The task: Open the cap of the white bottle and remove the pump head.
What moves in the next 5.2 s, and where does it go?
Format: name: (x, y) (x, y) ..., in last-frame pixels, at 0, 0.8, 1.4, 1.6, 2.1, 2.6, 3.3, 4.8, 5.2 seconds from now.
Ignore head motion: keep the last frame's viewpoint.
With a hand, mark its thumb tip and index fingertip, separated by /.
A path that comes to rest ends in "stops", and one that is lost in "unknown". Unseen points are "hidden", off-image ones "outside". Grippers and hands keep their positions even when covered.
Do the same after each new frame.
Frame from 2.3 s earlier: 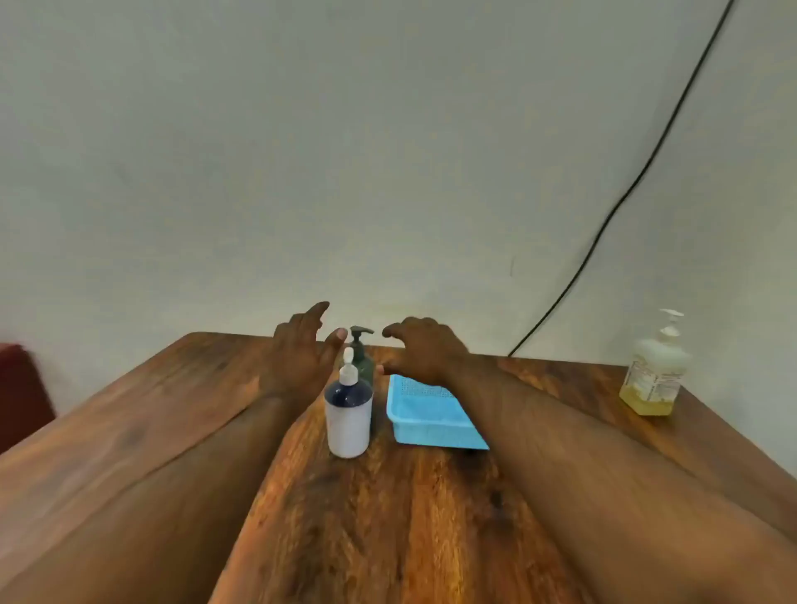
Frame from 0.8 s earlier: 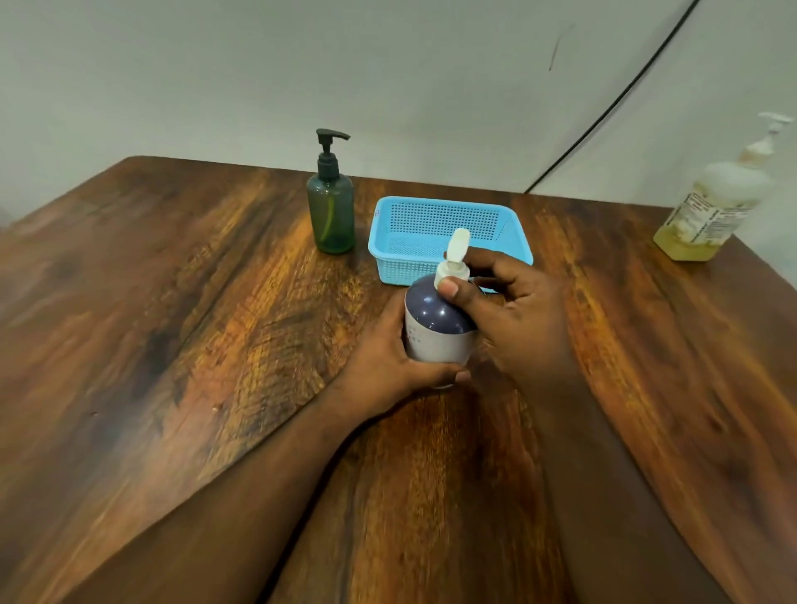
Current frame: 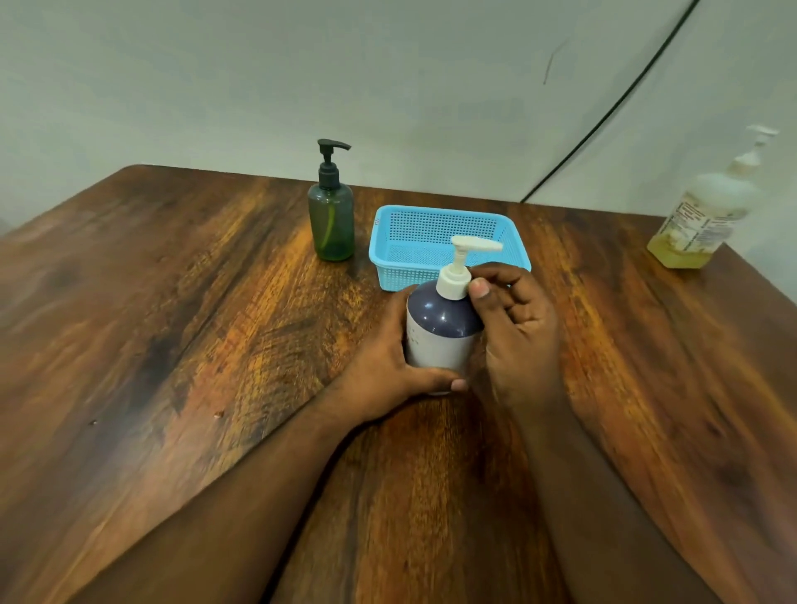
white pump head with straight tube: (453, 279) (455, 276) (452, 274) (452, 274) (451, 274) (456, 268) (519, 239) (594, 210) (545, 319)
right hand: (473, 276)/(473, 266) (484, 279)/(473, 266) (471, 286)/(469, 254) (453, 288)/(476, 244) (466, 283)/(465, 256) (454, 279)/(482, 227) (512, 254)/(542, 212) (612, 202)/(610, 185) (540, 331)/(545, 299)

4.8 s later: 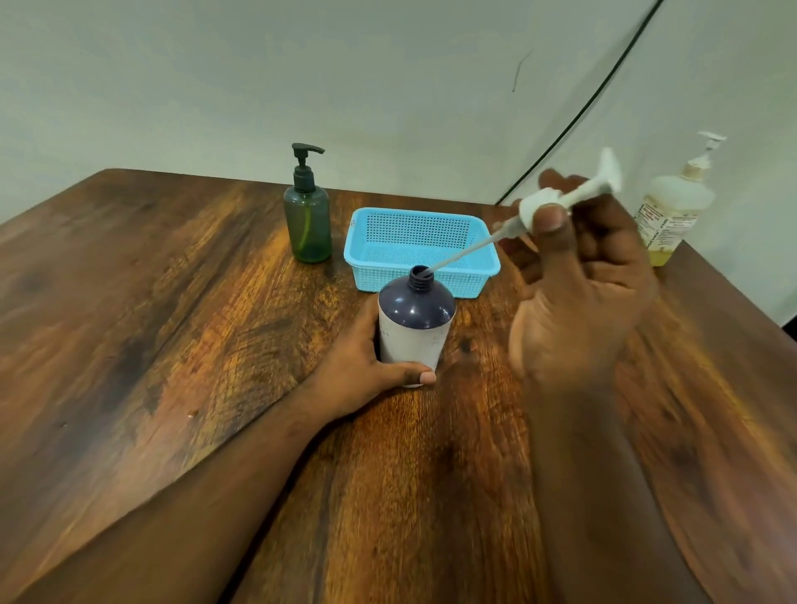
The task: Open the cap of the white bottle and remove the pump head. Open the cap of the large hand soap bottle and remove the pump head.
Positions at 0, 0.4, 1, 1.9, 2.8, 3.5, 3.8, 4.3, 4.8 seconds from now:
white pump head with straight tube: (542, 209) (503, 312) (461, 368) stops
large translucent bottle of yellow hand soap: (669, 218) (669, 218) (669, 218) (669, 218) (669, 218) (659, 221) (638, 244) (603, 321) (593, 336)
white pump head with cream collar and curved tube: (697, 166) (697, 166) (697, 166) (697, 166) (697, 166) (697, 166) (675, 182) (642, 253) (629, 268)
left hand: (430, 376)/(406, 290) (436, 374)/(409, 286) (429, 371)/(402, 280) (438, 358)/(357, 253) (593, 343)/(573, 292) (594, 317)/(561, 281) (588, 311)/(575, 299) (606, 379)/(562, 309) (596, 392)/(562, 307)
right hand: (553, 201)/(554, 186) (497, 324)/(500, 293) (483, 383)/(452, 378) (494, 371)/(476, 323) (651, 294)/(650, 275) (629, 221)/(675, 216) (612, 250)/(642, 231) (578, 314)/(633, 294) (630, 263)/(626, 257)

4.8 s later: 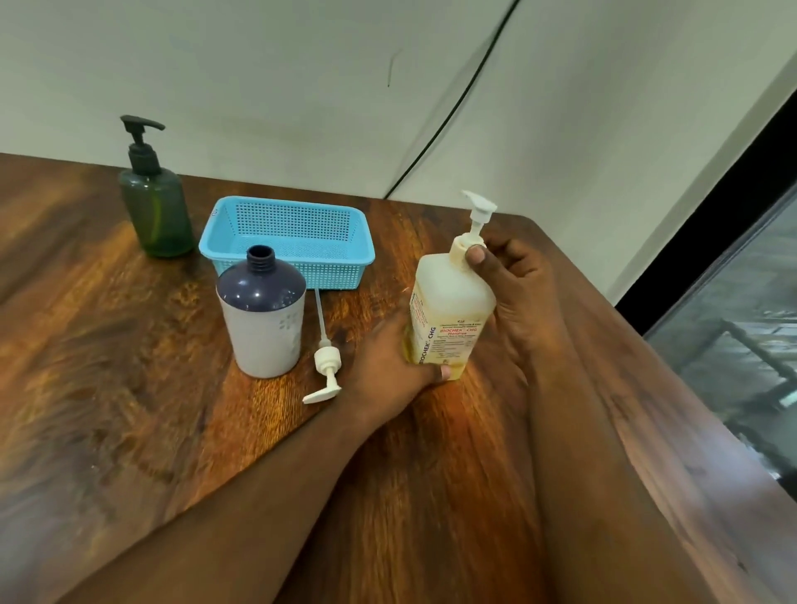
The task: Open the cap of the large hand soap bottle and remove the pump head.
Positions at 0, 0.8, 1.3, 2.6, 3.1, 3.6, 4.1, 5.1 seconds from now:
large translucent bottle of yellow hand soap: (448, 316) (445, 316) (447, 319) (443, 328) (436, 325) (432, 317) stops
white pump head with cream collar and curved tube: (468, 249) (468, 252) (470, 253) (468, 258) (461, 256) (455, 251) (455, 247) (491, 193)
left hand: (456, 370)/(427, 291) (446, 344)/(415, 278) (442, 344)/(420, 288) (426, 317)/(422, 276) (397, 297)/(403, 269) (454, 330)/(398, 261) (453, 328)/(395, 257) (456, 329)/(396, 254)
right hand: (469, 244)/(469, 240) (486, 250)/(466, 240) (482, 252)/(466, 246) (468, 253)/(466, 255) (474, 261)/(469, 248) (452, 264)/(464, 248) (456, 261)/(464, 236) (475, 220)/(493, 187)

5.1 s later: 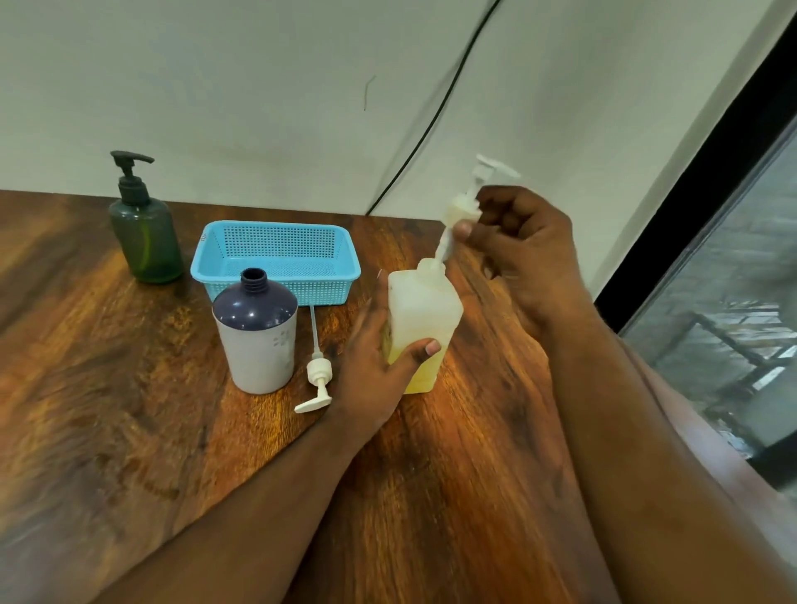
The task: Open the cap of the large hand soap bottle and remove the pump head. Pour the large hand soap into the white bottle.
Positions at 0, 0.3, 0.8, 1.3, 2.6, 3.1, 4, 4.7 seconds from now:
large translucent bottle of yellow hand soap: (421, 326) (420, 327) (420, 329) (418, 329) (418, 332) (389, 315) (332, 276) (324, 270)
white pump head with cream collar and curved tube: (462, 212) (469, 198) (575, 99) (485, 317) (446, 378) stops
left hand: (440, 336)/(380, 270) (439, 338)/(380, 268) (435, 338)/(378, 268) (433, 341)/(382, 272) (407, 333)/(373, 272) (238, 293)/(214, 266) (241, 298)/(238, 267) (246, 300)/(243, 268)
right hand: (451, 235)/(464, 205) (457, 218)/(475, 185) (561, 116)/(601, 78) (482, 336)/(480, 303) (421, 365)/(437, 287) (390, 332)/(405, 282) (333, 293)/(314, 218) (335, 287)/(304, 210)

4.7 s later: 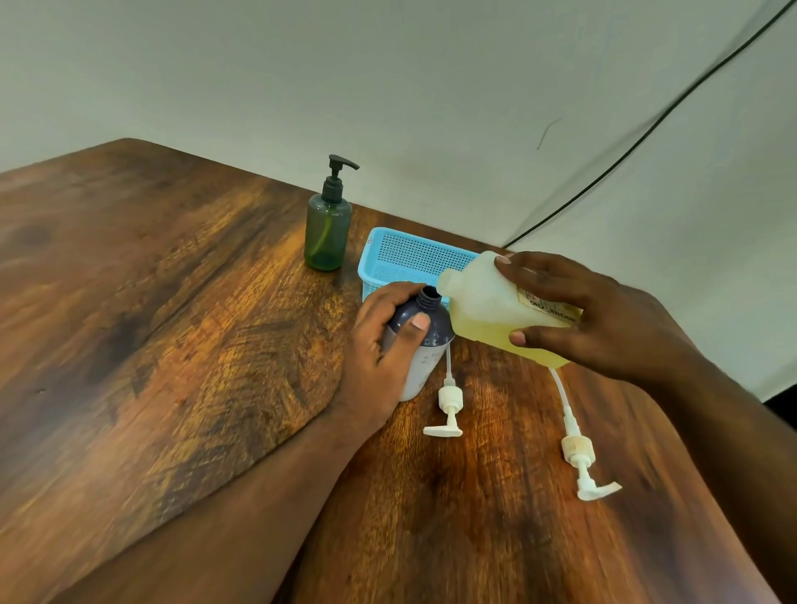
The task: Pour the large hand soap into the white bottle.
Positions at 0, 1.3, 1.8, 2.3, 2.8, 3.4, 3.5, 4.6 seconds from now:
right hand: (515, 329)/(506, 247) (519, 326)/(499, 250) (518, 327)/(496, 252) stops

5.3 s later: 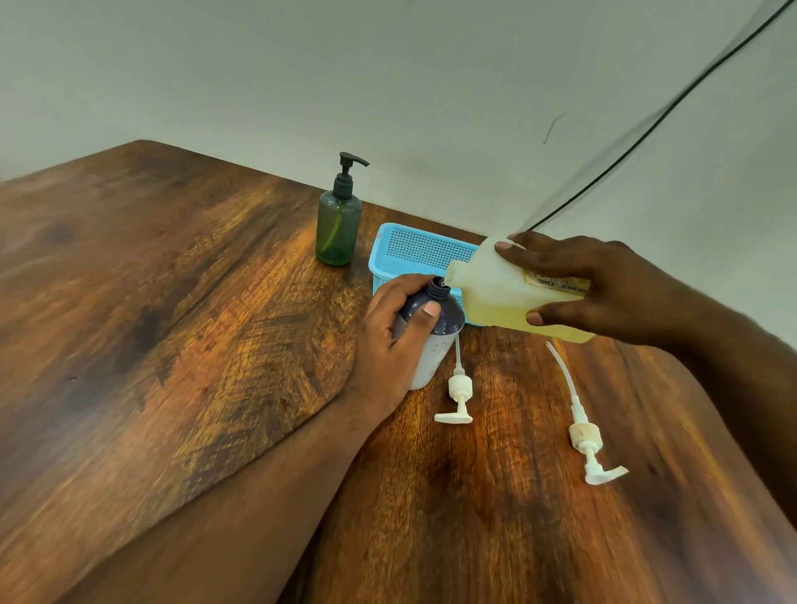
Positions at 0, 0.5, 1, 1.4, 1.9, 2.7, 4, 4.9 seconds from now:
large translucent bottle of yellow hand soap: (518, 289) (518, 286) (519, 285) (520, 285) (518, 286) (517, 285) (512, 308) (527, 341)
left hand: (428, 302)/(433, 276) (422, 300)/(432, 275) (423, 300)/(433, 277) (422, 300)/(432, 277) stops
right hand: (524, 310)/(500, 239) (527, 309)/(496, 237) (526, 308)/(497, 235) (526, 308)/(496, 233) (523, 308)/(492, 234) (522, 307)/(493, 234) (511, 328)/(513, 249) (558, 330)/(624, 297)

